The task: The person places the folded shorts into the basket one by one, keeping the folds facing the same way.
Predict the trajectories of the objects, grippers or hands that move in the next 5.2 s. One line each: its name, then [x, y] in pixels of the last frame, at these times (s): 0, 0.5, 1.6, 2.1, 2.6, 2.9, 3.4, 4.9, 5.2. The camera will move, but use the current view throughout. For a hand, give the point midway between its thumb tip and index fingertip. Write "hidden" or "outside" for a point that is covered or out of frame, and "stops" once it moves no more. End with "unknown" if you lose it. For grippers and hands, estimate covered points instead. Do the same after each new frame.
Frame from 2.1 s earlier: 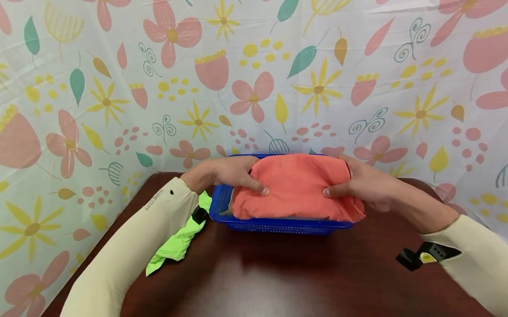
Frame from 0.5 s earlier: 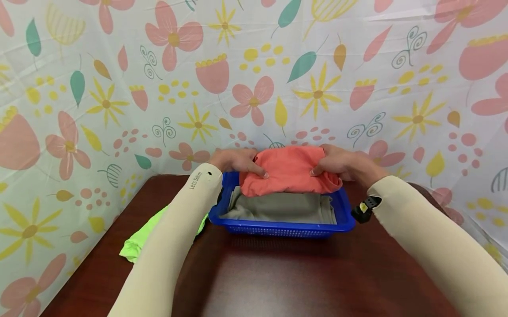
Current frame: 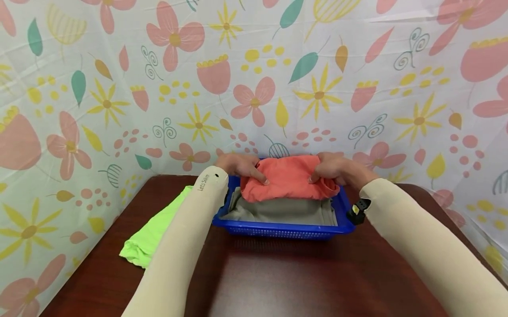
coral orange folded shorts: [289, 178] [290, 181] [288, 184] [287, 185] [287, 186] [286, 187] stops
right hand: [318, 173] [318, 176] [316, 176] [316, 176] [316, 174] [322, 175] [323, 178] [322, 183] [323, 184]

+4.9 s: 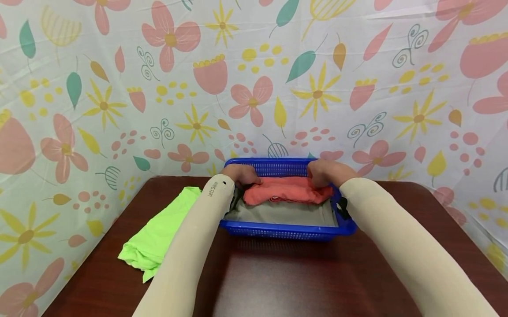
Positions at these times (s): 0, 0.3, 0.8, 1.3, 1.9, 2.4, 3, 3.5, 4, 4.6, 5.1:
left hand: [267, 184] [267, 183] [265, 182] [264, 183] [261, 181] [263, 189] [262, 202] [257, 209] [252, 214] [235, 220] [221, 222]
right hand: [322, 183] [322, 184] [321, 185] [317, 190] [314, 194] [314, 199] [318, 201] [326, 204] [332, 211] [339, 220] [342, 224]

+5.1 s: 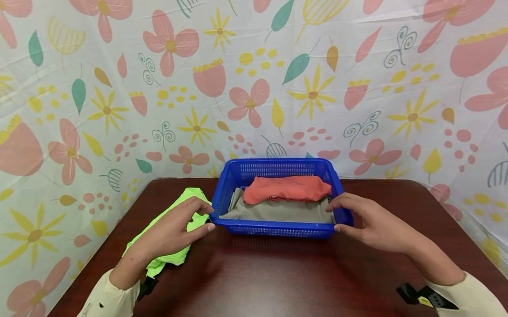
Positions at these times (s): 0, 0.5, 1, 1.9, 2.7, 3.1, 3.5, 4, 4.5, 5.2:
neon green folded shorts: [175, 238] [175, 238] [175, 238] [173, 235] [175, 245] [178, 251] [181, 253] [183, 257] [185, 263] [192, 270]
left hand: [221, 220] [205, 217] [196, 213] [200, 219] [201, 233] [204, 239] [205, 242] [207, 247] [210, 253] [215, 263]
right hand: [338, 219] [345, 226] stops

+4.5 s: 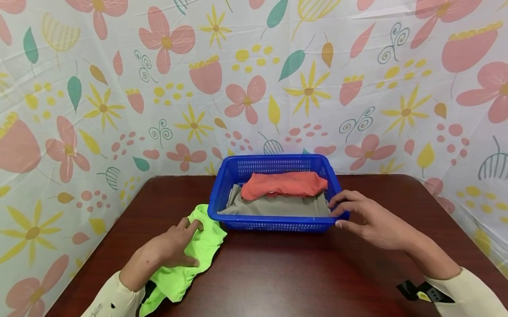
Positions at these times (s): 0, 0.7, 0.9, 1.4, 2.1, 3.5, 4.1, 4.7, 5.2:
neon green folded shorts: [184, 258] [191, 265] [195, 267] [199, 272] [206, 275] [223, 280] [228, 279] [239, 280] [244, 280]
left hand: [209, 248] [214, 258] [216, 262] [218, 269] [223, 280] [241, 289] [243, 288] [254, 288] [260, 288]

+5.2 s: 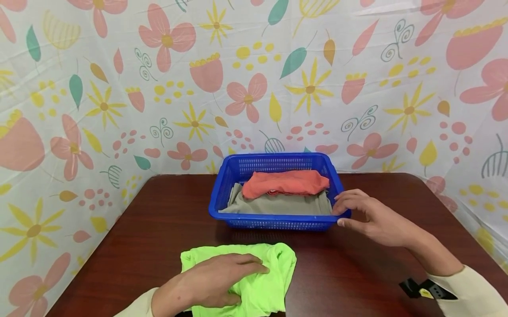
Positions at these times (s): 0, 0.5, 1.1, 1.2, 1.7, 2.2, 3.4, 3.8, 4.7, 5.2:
neon green folded shorts: [245, 279] [255, 279] [269, 278] [272, 278] [278, 278] [282, 278] [289, 279] stops
left hand: [262, 286] [271, 285] [287, 285] [289, 285] [296, 285] [299, 285] [309, 288] stops

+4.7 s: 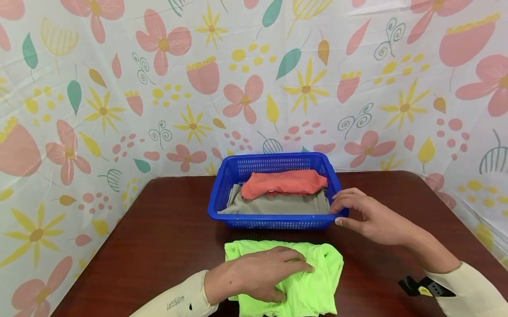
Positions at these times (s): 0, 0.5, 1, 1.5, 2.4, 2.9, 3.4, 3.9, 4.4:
left hand: [307, 285] [307, 285] [306, 283] [302, 274] [288, 268] [279, 265] [273, 261] [270, 255] [265, 251]
right hand: [341, 219] [340, 219] [340, 219] [339, 218] [331, 230] [329, 242] [324, 249] [319, 254] [313, 259]

